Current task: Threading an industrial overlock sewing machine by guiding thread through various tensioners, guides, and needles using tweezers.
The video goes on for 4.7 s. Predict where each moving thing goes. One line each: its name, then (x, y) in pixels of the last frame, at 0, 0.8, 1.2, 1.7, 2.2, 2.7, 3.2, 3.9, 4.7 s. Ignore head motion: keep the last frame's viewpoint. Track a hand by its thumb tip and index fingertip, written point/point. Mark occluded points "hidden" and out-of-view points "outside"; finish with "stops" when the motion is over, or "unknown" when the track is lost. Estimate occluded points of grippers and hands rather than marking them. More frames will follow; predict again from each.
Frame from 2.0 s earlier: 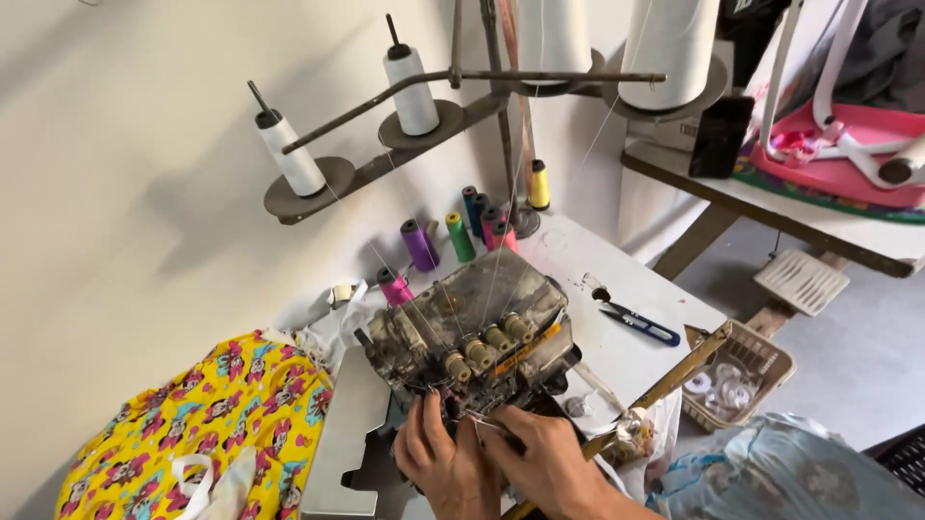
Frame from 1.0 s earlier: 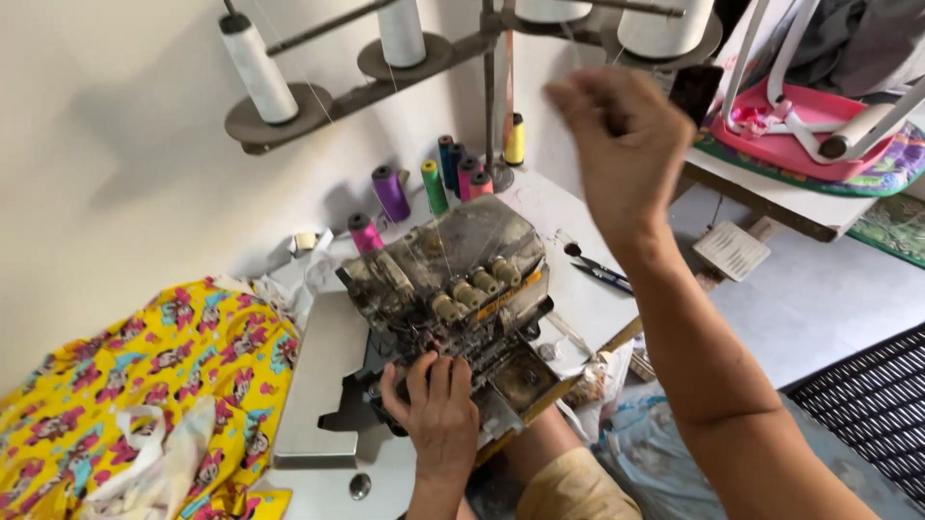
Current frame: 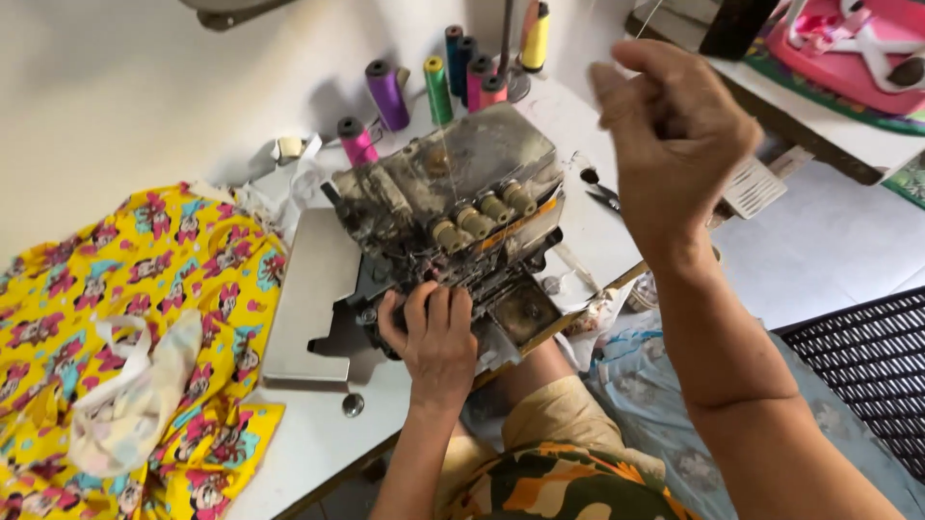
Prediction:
metal tweezers: (668, 124) (506, 246) (497, 244) (497, 241) (502, 244) (509, 157) (488, 131) (545, 229) (473, 293)
white thread strand: (643, 26) hidden hidden (494, 157) (494, 157) (479, 180) (475, 161) (505, 245) (455, 309)
left hand: (436, 295)/(461, 304) (438, 300)/(458, 290) (439, 297)/(457, 290) (449, 315)/(463, 321) (453, 308)/(461, 319) (458, 313)/(460, 322) (450, 315)/(458, 324) (459, 318)/(462, 335) (456, 322)/(469, 328)
right hand: (614, 55)/(626, 55) (496, 213)/(496, 192) (486, 211)/(490, 197) (485, 219)/(488, 200) (482, 210)/(488, 198) (470, 165)/(480, 151) (465, 138)/(515, 156) (501, 230)/(509, 209) (470, 299)/(454, 282)

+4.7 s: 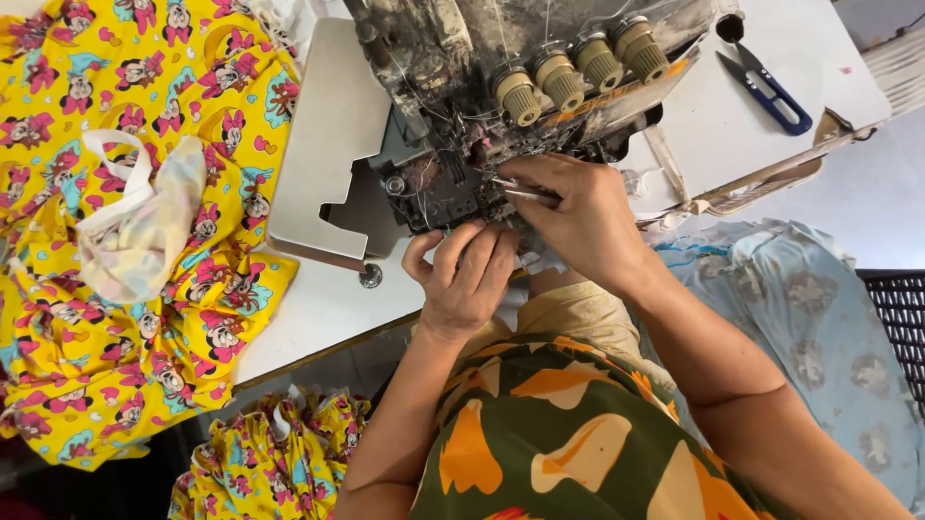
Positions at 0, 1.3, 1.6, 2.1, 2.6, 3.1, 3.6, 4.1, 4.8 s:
metal tweezers: (528, 191) hidden hidden (589, 261) (709, 387) (791, 427) hidden hidden hidden
blue-handled thread snips: (767, 88) (767, 88) (767, 88) (767, 88) (767, 88) (767, 88) (767, 88) (736, 166) (689, 284)
white thread strand: (499, 202) (523, 286) (534, 290) (543, 250) (613, 328) (610, 283) hidden hidden (630, 265)
left hand: (498, 227)/(512, 237) (522, 230)/(531, 219) (534, 254)/(535, 238) (577, 380)/(605, 396) (539, 272)/(565, 250) (539, 228)/(552, 224) (587, 266)/(583, 257) (633, 317)/(625, 315) (614, 239)/(620, 245)
right hand: (521, 198)/(506, 170) (545, 313)/(522, 314) (575, 308)/(544, 311) (549, 287)/(545, 268) (672, 403)/(676, 416) (775, 445)/(769, 447) (756, 94)/(762, 68) (737, 99)/(773, 86) (648, 287)/(658, 278)

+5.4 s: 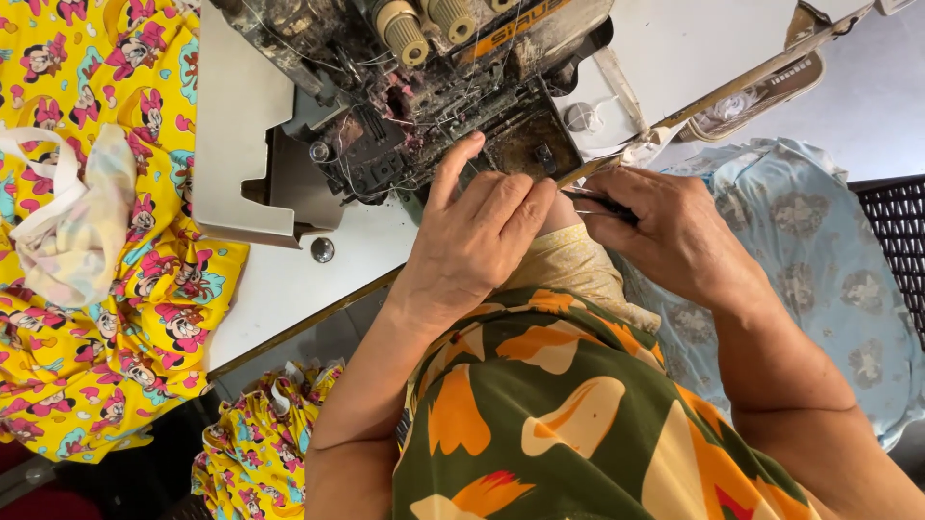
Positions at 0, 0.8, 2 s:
blue-handled thread snips: (607, 205) (775, 124) (675, 11)
white thread strand: (567, 194) (548, 153) (559, 210)
left hand: (537, 184)/(546, 185) (487, 181)/(487, 173) (531, 212)/(546, 207)
right hand: (585, 208)/(589, 205) (740, 134)/(759, 99) (664, 32)/(683, 4)

